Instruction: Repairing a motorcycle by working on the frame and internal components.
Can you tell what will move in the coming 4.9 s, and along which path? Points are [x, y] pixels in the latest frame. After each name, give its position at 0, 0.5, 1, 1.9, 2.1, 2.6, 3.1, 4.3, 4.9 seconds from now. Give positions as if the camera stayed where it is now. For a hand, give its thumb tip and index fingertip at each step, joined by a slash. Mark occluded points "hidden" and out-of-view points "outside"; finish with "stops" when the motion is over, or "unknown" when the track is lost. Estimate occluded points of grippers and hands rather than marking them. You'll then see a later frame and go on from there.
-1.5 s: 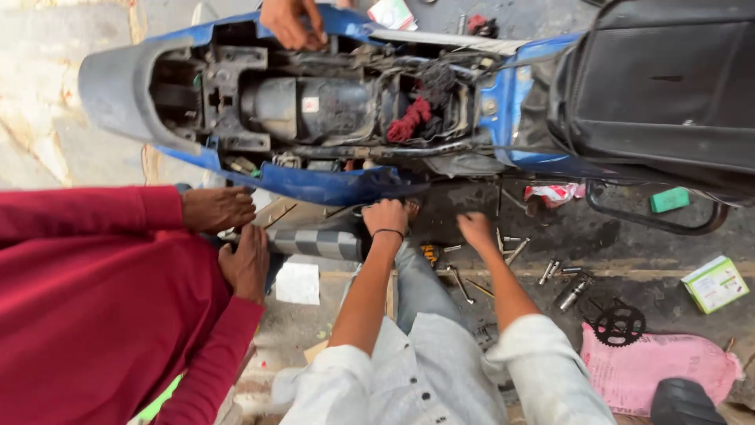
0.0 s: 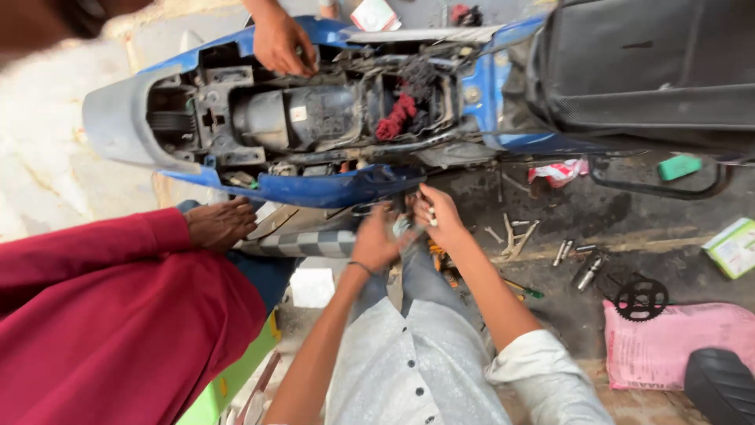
silver open-end wrench: [415, 221] [316, 209] [313, 205] [302, 235] [304, 276] [326, 317] [314, 302] [403, 316] [508, 349]
left hand: [400, 225]/[382, 204] [327, 210]/[309, 219] [319, 213]/[309, 218] [309, 232]/[303, 240] [313, 270]/[311, 280] [332, 322]/[325, 324] [326, 301]/[322, 308] [407, 324]/[405, 316] [423, 332]/[420, 322]
right hand: [421, 187]/[420, 198] [343, 219]/[353, 219] [344, 222]/[352, 226] [440, 197]/[446, 193] [510, 210]/[510, 214] [511, 345]/[507, 344] [484, 394]/[480, 394] [484, 360]/[479, 357] [521, 349]/[518, 354]

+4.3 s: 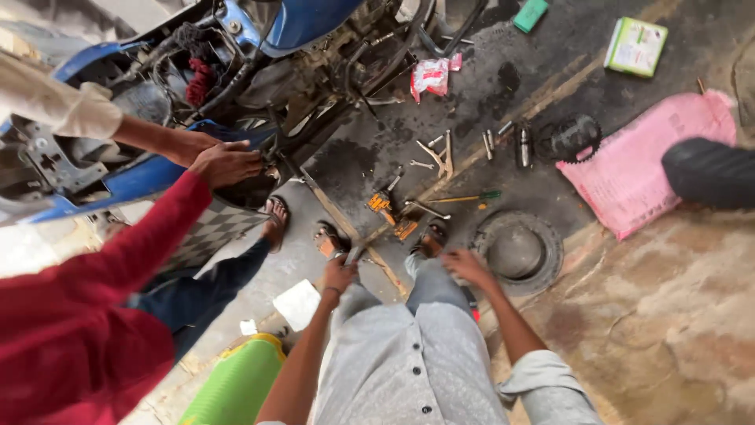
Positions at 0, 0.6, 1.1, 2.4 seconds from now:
silver open-end wrench: [352, 256] [465, 235] [493, 258] [484, 241]
left hand: [356, 262]/[355, 257] [379, 262]/[374, 255] [304, 267]/[299, 266] [347, 275]/[346, 274]
right hand: [443, 257]/[443, 258] [476, 228]/[477, 235] [507, 253]/[507, 260] [489, 239]/[490, 244]

